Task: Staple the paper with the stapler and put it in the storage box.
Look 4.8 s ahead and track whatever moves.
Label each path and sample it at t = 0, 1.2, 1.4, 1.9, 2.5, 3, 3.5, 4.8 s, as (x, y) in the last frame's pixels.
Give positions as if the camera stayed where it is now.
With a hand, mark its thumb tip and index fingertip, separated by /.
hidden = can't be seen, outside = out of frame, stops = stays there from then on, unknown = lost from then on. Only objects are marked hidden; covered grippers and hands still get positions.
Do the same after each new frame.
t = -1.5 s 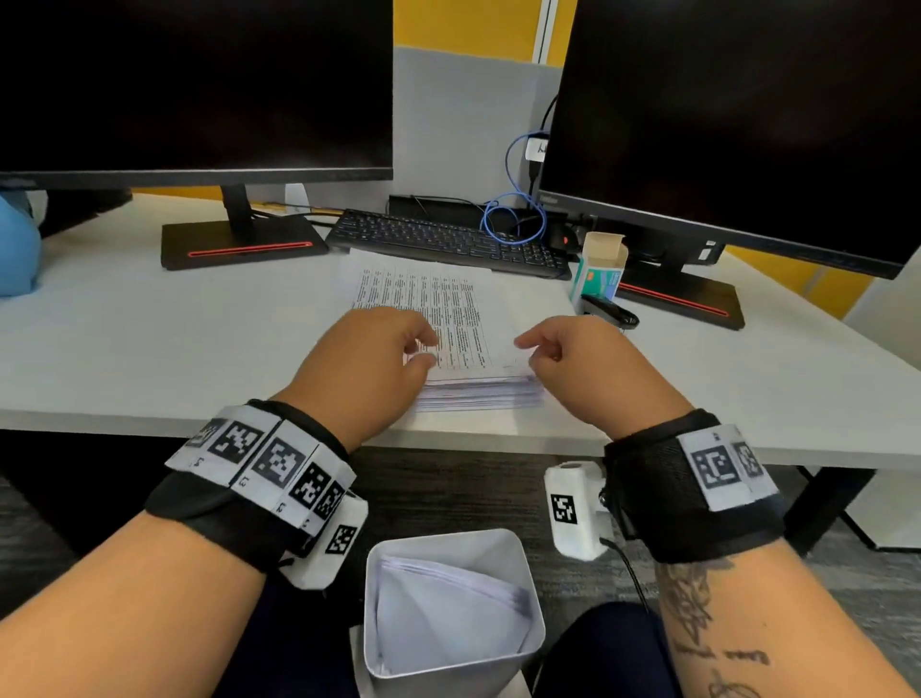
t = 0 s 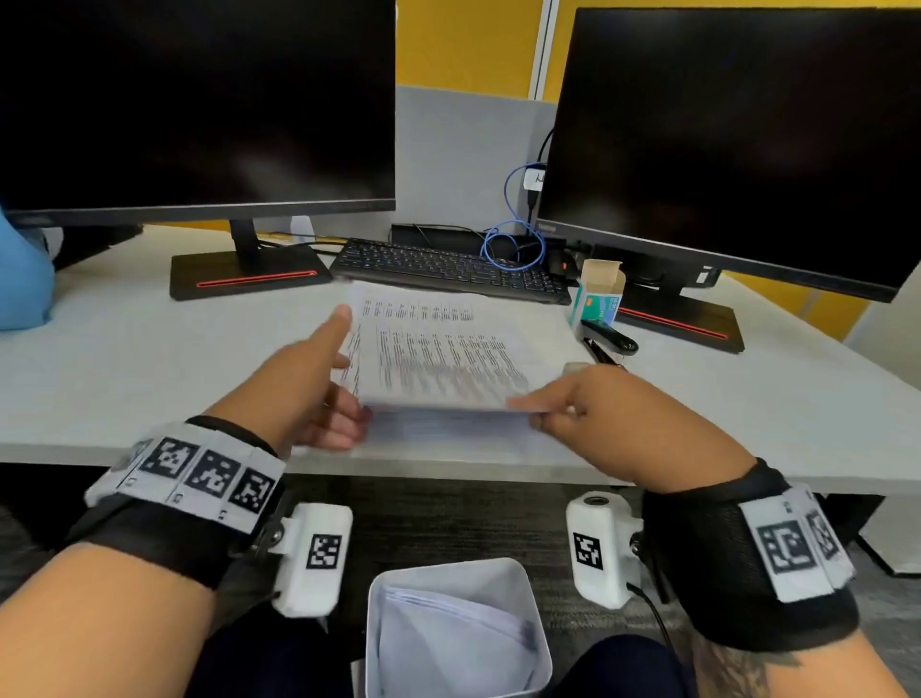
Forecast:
grey stapler: (576, 368) (576, 368) (576, 368) (585, 381) (679, 252) (627, 289) (616, 282) (657, 278)
printed paper sheets: (443, 363) (442, 427) (433, 419) (435, 483) (490, 498) (532, 485) (541, 486) (525, 466)
left hand: (353, 312)/(364, 368) (351, 336)/(360, 312) (336, 332)/(348, 288) (400, 355)/(413, 332) (451, 351)/(462, 350) (510, 393)/(503, 416) (529, 396)/(518, 420) (515, 370)/(516, 387)
right hand: (529, 417)/(498, 403) (552, 379)/(562, 356) (608, 347)/(613, 338) (588, 390)/(606, 398) (656, 238)/(664, 246) (590, 261)/(589, 254) (591, 237)/(558, 269) (662, 224)/(602, 249)

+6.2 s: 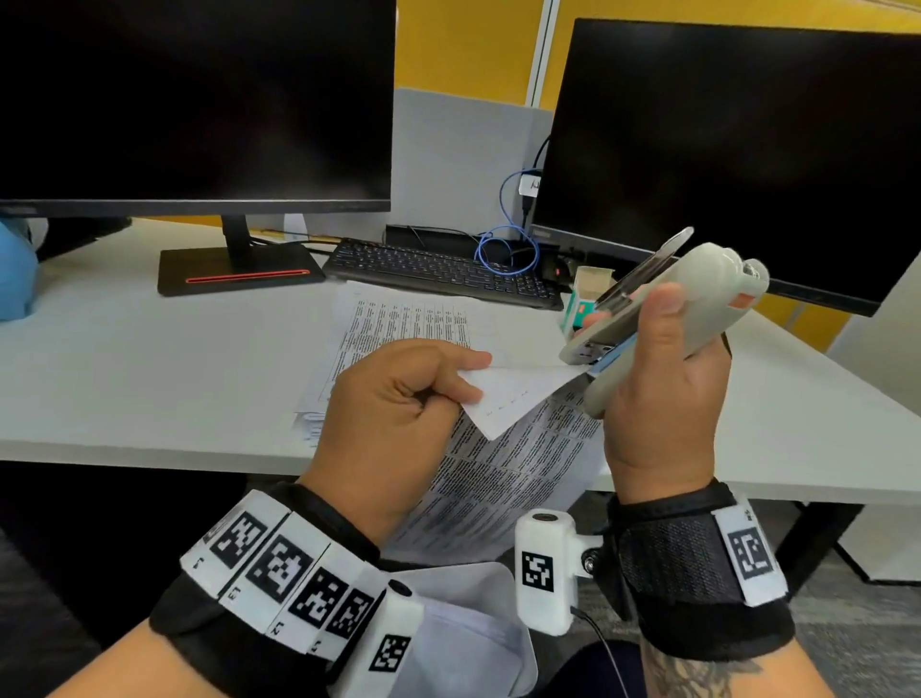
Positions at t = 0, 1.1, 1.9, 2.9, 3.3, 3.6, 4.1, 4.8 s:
grey stapler: (666, 317) (614, 261) (653, 306) (575, 422) stops
printed paper sheets: (501, 461) (536, 457) (500, 484) (468, 529) (472, 579) (463, 580) (452, 612) (442, 667)
left hand: (447, 397)/(473, 403) (532, 394)/(519, 344) (479, 407)/(487, 403) (416, 405)/(416, 409) (417, 494)/(420, 495) (411, 494)/(420, 493) (406, 495)/(416, 500) (440, 501)/(456, 490)
right hand: (662, 280)/(628, 308) (577, 222)/(551, 269) (655, 241)/(619, 295) (522, 471)/(525, 453) (541, 500)/(535, 523) (532, 511)/(529, 529) (525, 522)/(522, 543) (505, 532)/(479, 512)

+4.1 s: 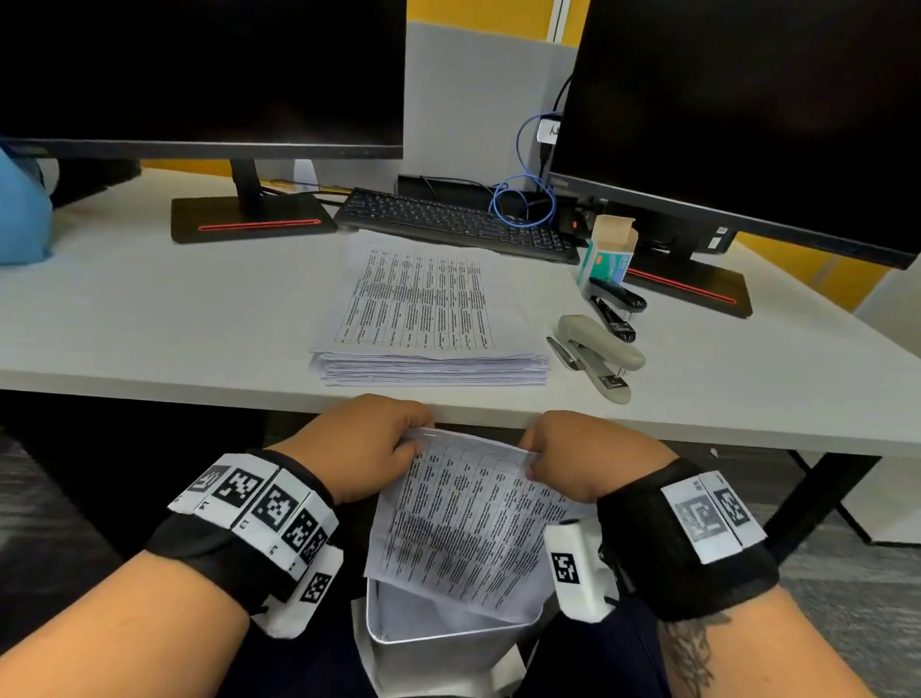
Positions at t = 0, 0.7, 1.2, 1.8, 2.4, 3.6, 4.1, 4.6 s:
grey stapler: (597, 354) (597, 354) (597, 354) (597, 354) (597, 354) (581, 328) (637, 206) (651, 198)
printed paper sheets: (468, 521) (457, 568) stops
printed paper sheets: (424, 299) (424, 299) (424, 299) (446, 305) (469, 329) (460, 402) (501, 395) (524, 388)
left hand: (420, 435)/(430, 439) (453, 440)/(469, 431) (426, 355)/(431, 340) (464, 348)/(459, 358) (394, 292)/(413, 313) (424, 314)/(437, 320) (499, 306)/(491, 331) (533, 304)/(525, 332)
right hand: (536, 462)/(533, 480) (516, 471)/(491, 453) (526, 362)/(510, 331) (515, 378)/(519, 316) (500, 402)/(468, 376) (592, 340)/(609, 348) (609, 172)/(584, 185) (630, 147)/(589, 188)

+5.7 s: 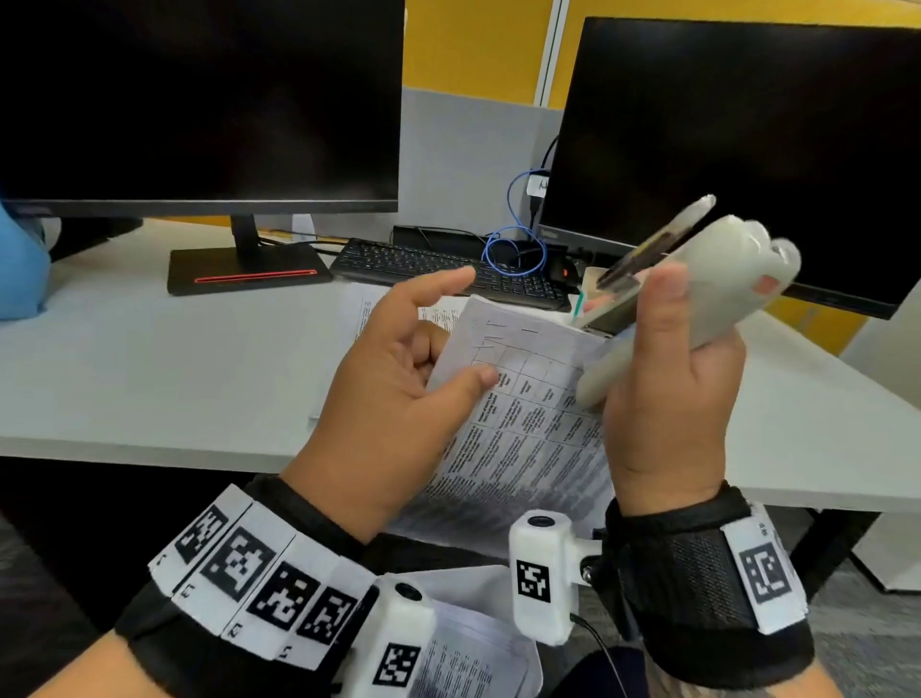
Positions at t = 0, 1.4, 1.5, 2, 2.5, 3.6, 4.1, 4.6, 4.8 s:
grey stapler: (688, 299) (719, 327) (720, 325) (657, 272) (668, 267) (732, 303) (603, 399) (581, 415) (566, 425)
printed paper sheets: (511, 432) (521, 442) (520, 443) (532, 471) (545, 475) (516, 466) (464, 499) (470, 505) (458, 530)
left hand: (497, 367)/(482, 279) (469, 406)/(476, 421) (465, 404)/(476, 418) (533, 401)/(523, 343) (553, 406)/(548, 348) (469, 411)/(476, 416) (422, 397)/(429, 399) (411, 402)/(418, 400) (420, 433)/(423, 432)
right hand: (670, 264)/(630, 296) (714, 290)/(666, 313) (715, 291)/(666, 307) (630, 229)/(578, 253) (616, 229)/(591, 261) (732, 240)/(683, 270) (588, 375)/(588, 381) (525, 397)/(531, 379) (544, 471)/(550, 486)

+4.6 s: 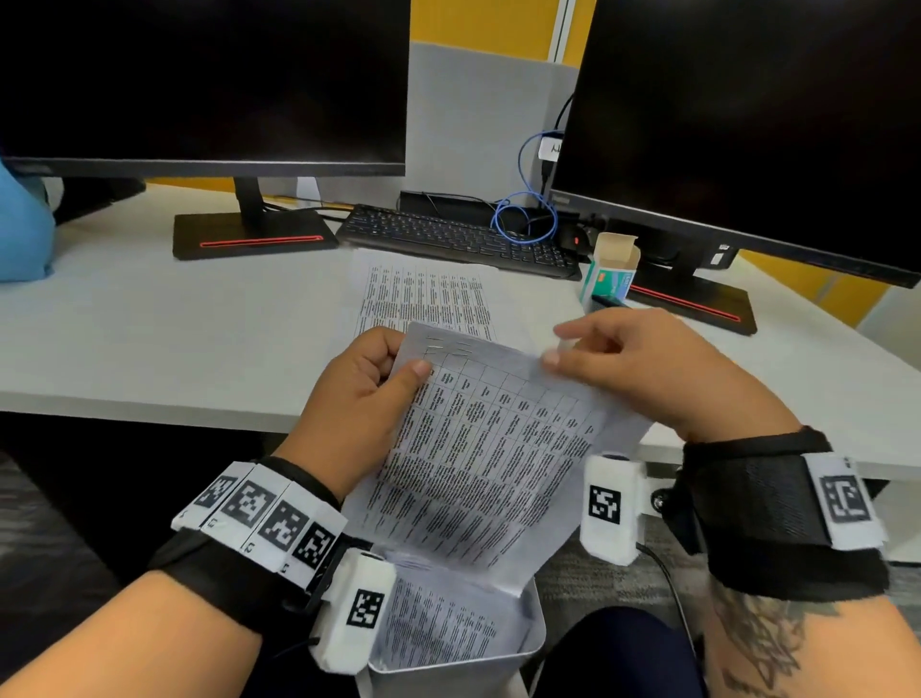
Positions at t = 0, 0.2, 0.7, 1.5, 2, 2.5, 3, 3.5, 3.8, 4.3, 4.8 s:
printed paper sheets: (482, 461) (469, 487) (468, 553) (448, 614) stops
printed paper sheets: (427, 299) (427, 299) (427, 299) (427, 299) (427, 299) (427, 299) (452, 313) (484, 325) (499, 318) (480, 384) (501, 383)
left hand: (421, 363)/(428, 361) (430, 395)/(433, 392) (428, 473)/(423, 483) (459, 395)/(468, 400) (406, 370)/(377, 338) (391, 370)/(381, 361) (417, 370)/(413, 345) (419, 380)/(423, 384) (489, 393)/(475, 398) (417, 381)/(434, 360) (430, 435)/(461, 385)
right hand: (537, 358)/(543, 341) (554, 434)/(560, 447) (549, 481)/(529, 492) (520, 409)/(505, 412) (545, 377)/(526, 351) (556, 368)/(536, 350) (570, 326)/(554, 336) (573, 381)/(574, 360) (492, 410)/(476, 359) (485, 440)/(475, 421) (563, 340)/(605, 321)

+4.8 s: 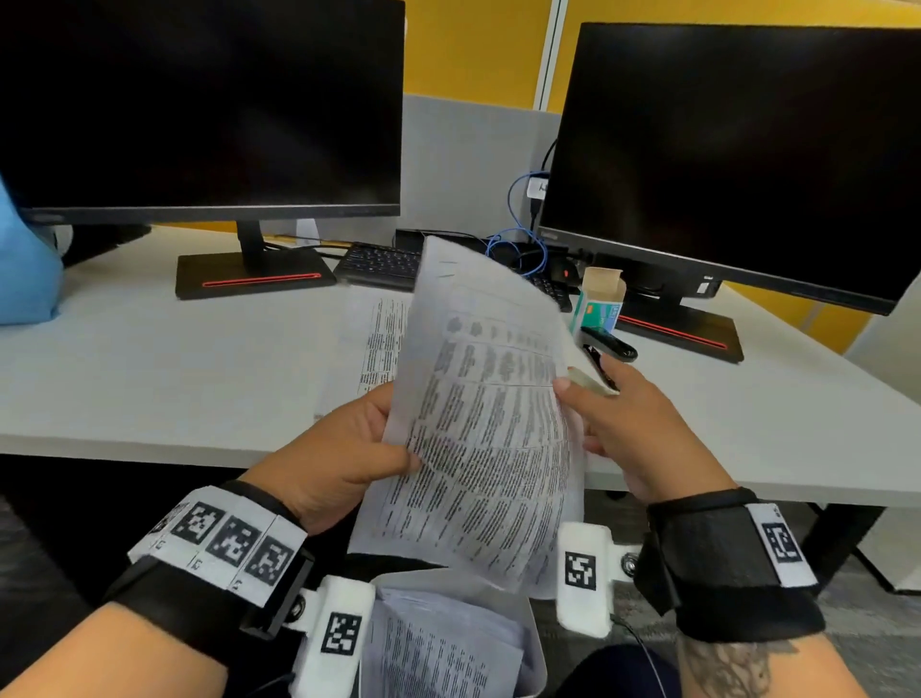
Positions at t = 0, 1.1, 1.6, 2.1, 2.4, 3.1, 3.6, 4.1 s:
grey stapler: (584, 371) (679, 276) (613, 315) (620, 314) (626, 308) (674, 331) (626, 313) (634, 308)
printed paper sheets: (482, 425) (479, 464) (509, 496) (524, 495) (552, 495) (510, 473) (506, 486) (526, 490)
left hand: (422, 471)/(453, 421) (457, 374)/(460, 379) (527, 405)/(485, 421) (585, 461)/(550, 400) (584, 432)/(533, 433) (484, 417)/(469, 429) (531, 405)/(501, 323) (584, 449)/(541, 385)
right hand: (551, 374)/(592, 354) (645, 275)/(668, 271) (582, 259)/(550, 294) (601, 265)/(566, 310) (601, 261)/(567, 304) (676, 274)/(615, 323) (602, 269)/(560, 298) (621, 259)/(569, 299)

